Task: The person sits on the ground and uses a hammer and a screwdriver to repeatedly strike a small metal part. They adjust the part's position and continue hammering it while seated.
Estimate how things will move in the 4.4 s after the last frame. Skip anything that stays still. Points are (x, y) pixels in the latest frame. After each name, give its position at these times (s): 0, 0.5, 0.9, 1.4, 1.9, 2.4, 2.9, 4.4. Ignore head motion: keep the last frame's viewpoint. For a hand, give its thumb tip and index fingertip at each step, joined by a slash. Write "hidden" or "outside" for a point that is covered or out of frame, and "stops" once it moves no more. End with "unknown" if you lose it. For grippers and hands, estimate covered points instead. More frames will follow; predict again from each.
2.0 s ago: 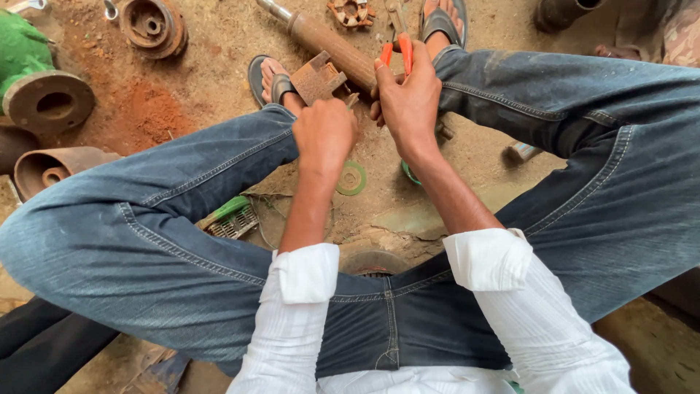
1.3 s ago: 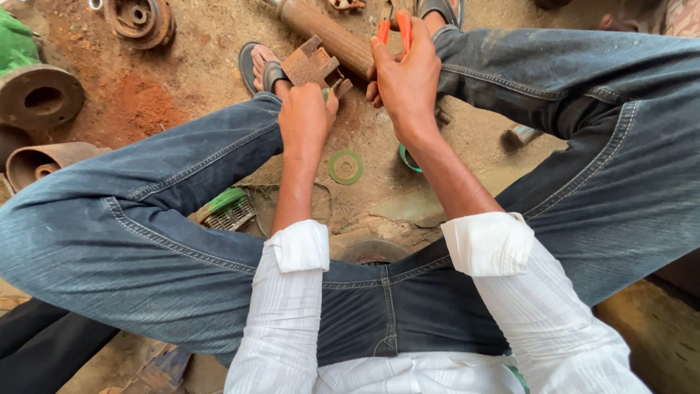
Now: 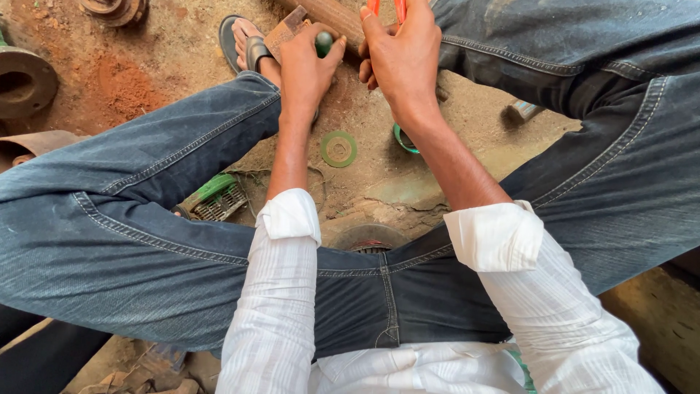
orange-handled metal snips: (387, 4) (385, 9) (351, 19) (348, 46) (338, 23) (345, 39) (344, 21) (343, 14)
green-handled screwdriver: (324, 43) (322, 31) (319, 29) (319, 30) (325, 33) (324, 39) (326, 31) (334, 45)
left hand: (344, 36)/(333, 34) (339, 29)/(325, 32) (332, 27)/(323, 33) (332, 28)/(321, 32) (336, 34)/(329, 28) (339, 33)/(327, 32) (338, 31)/(328, 34) (343, 50)/(340, 45)
right hand: (366, 12)/outside (361, 7)/(371, 16) (345, 44)/(357, 21) (356, 68)/(358, 35) (345, 63)/(347, 21) (350, 60)/(354, 21) (348, 61)/(349, 20) (351, 53)/(352, 23)

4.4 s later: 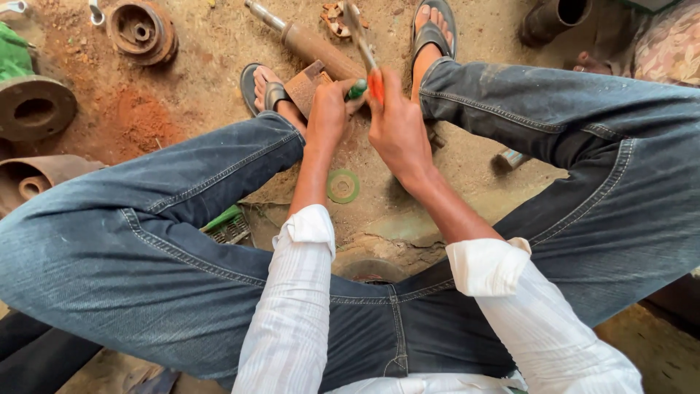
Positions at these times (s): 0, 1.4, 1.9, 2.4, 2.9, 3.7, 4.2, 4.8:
orange-handled metal snips: (372, 68) (424, 52) (424, 46) (417, 43) (425, 22) (412, 29) stops
green-handled screwdriver: (355, 91) (330, 74) (332, 108) (350, 99) (350, 99) (342, 86) (342, 89) (356, 87)
left hand: (363, 95)/(361, 91) (342, 74)/(341, 76) (344, 104)/(337, 120) (361, 98)/(354, 96) (364, 92)/(353, 97) (357, 83)/(348, 91) (357, 83)/(347, 90) (368, 87)/(355, 95)
right hand: (375, 100)/(379, 76) (406, 66)/(424, 44) (405, 67)/(428, 41) (399, 65)/(414, 40) (408, 50)/(424, 20) (398, 55)/(411, 28) (395, 60)/(408, 33) (398, 61)/(411, 33)

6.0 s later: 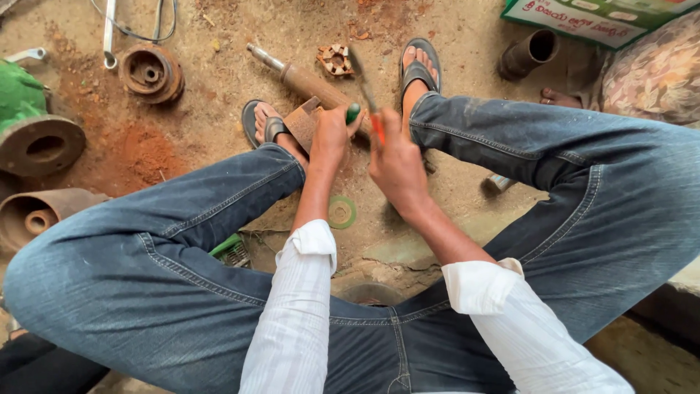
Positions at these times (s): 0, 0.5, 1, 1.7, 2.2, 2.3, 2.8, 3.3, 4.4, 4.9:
orange-handled metal snips: (372, 109) (362, 116) (368, 113) (370, 118) (375, 124) (390, 100) (419, 96) (417, 89) (427, 88) (445, 53)
green-handled screwdriver: (351, 114) (349, 119) (351, 118) (350, 124) (340, 125) (331, 132) (327, 140) (321, 127) (332, 137) (352, 131)
left hand: (358, 117)/(352, 120) (359, 121)/(357, 120) (357, 122)/(357, 124) (359, 127)/(353, 121) (351, 123)/(345, 121) (343, 126)/(339, 122) (328, 125)/(314, 125) (335, 113)/(332, 122) (349, 128)/(342, 129) (364, 131)/(354, 127)
right hand: (373, 138)/(380, 113) (369, 140)/(372, 114) (367, 134)/(373, 112) (369, 136)/(375, 117) (375, 140)/(382, 114) (382, 121)/(394, 97) (400, 99)/(411, 92) (401, 95)/(411, 88) (409, 94)/(417, 90) (422, 79)/(447, 46)

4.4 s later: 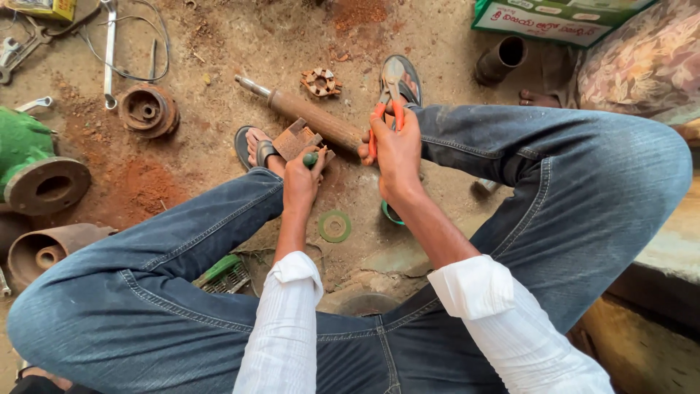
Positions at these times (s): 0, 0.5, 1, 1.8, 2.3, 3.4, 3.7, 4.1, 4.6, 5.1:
orange-handled metal snips: (390, 107) (394, 76) (363, 90) (343, 151) (354, 133) (347, 151) (346, 133) (356, 129) (333, 141) (339, 150)
green-handled screwdriver: (311, 160) (331, 152) (333, 146) (335, 148) (335, 140) (331, 147) (333, 152) (332, 148) (326, 152) (327, 153)
left hand: (325, 150)/(320, 151) (342, 151)/(333, 148) (337, 151)/(331, 139) (338, 149)/(335, 137) (336, 150)/(334, 136) (334, 151)/(336, 140) (334, 154)/(336, 142) (329, 146)/(331, 131) (331, 152)/(331, 142) (329, 157)/(329, 147)
right hand: (373, 114)/(382, 110) (375, 102)/(395, 69) (350, 117)/(346, 94) (349, 163)/(349, 158) (353, 162)/(352, 147) (350, 163)/(350, 151) (355, 160)/(352, 142) (348, 135)/(350, 128) (343, 159)/(340, 144) (350, 169)/(348, 155)

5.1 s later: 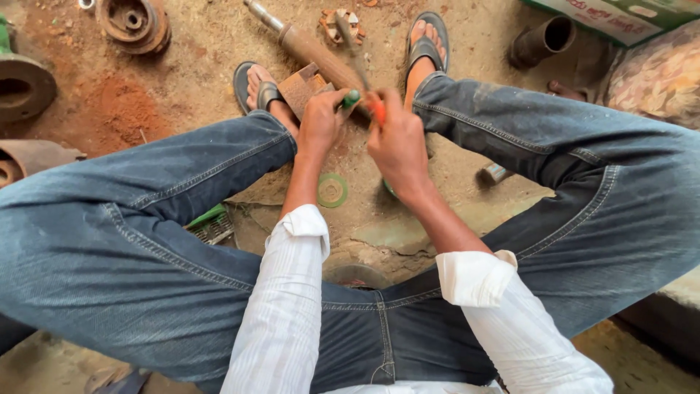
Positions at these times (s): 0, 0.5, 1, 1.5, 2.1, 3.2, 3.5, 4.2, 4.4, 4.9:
orange-handled metal snips: (370, 96) (364, 103) (371, 89) (413, 68) (434, 58) (432, 54) (415, 55) (386, 91) (385, 86) (387, 73)
green-handled screwdriver: (349, 100) (348, 101) (348, 101) (311, 118) (327, 91) (341, 101) (356, 112) (358, 120) (361, 116) (364, 106)
rusty pronged metal housing: (305, 92) (305, 92) (305, 92) (305, 92) (305, 92) (305, 92) (305, 92) (305, 92) (305, 92) (320, 95)
left hand: (350, 105)/(352, 93) (345, 105)/(354, 91) (350, 104)/(350, 91) (318, 104)/(318, 104) (345, 81)/(331, 97) (358, 96)/(348, 101) (356, 114)/(352, 106) (355, 117)/(359, 105) (361, 128)/(360, 106) (318, 110)/(299, 113)
right hand: (378, 120)/(379, 104) (375, 118)/(377, 108) (377, 111)/(378, 99) (405, 72)/(395, 85) (426, 60)/(411, 71) (423, 60)/(411, 65) (391, 68)/(396, 75) (364, 103)/(379, 101) (367, 110)/(378, 122) (368, 100)/(387, 106)

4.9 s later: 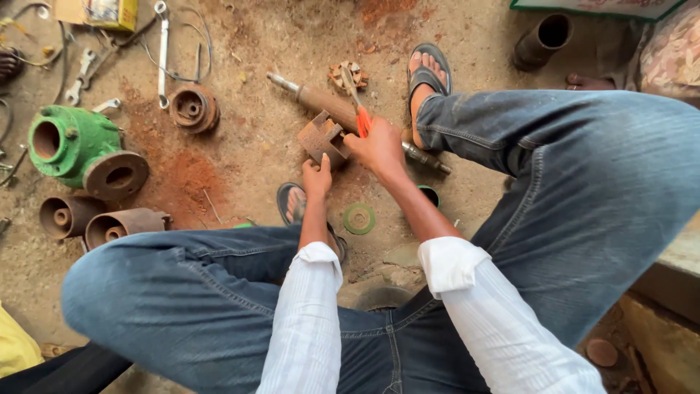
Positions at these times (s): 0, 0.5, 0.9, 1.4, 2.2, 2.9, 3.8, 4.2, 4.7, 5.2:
orange-handled metal snips: (361, 112) (365, 107) (359, 104) (357, 96) (358, 97) (354, 94) (356, 93) (348, 103) (324, 105) (331, 98)
green-handled screwdriver: (348, 143) (343, 133) (339, 132) (336, 123) (335, 122) (331, 119) (333, 119) (325, 128) (310, 134) (254, 117)
rusty pronged metal housing: (325, 140) (322, 145) (323, 155) (329, 152) (315, 150) (313, 149) (303, 138) stops
left hand: (325, 153)/(313, 158) (311, 153)/(320, 159) (302, 151)/(308, 158) (309, 135)/(315, 143) (288, 137)/(297, 139) (293, 120)/(301, 126) (257, 101)/(266, 100) (248, 82)/(250, 75) (304, 140)/(311, 117) (278, 112)/(270, 117)
right hand: (349, 137)/(368, 139) (349, 127)/(364, 131) (344, 126)/(361, 128) (342, 119)/(360, 119) (344, 121)/(359, 123) (337, 120)/(354, 120) (342, 119)/(358, 117) (337, 127)/(350, 127) (310, 126)/(321, 127) (322, 114)/(329, 119)

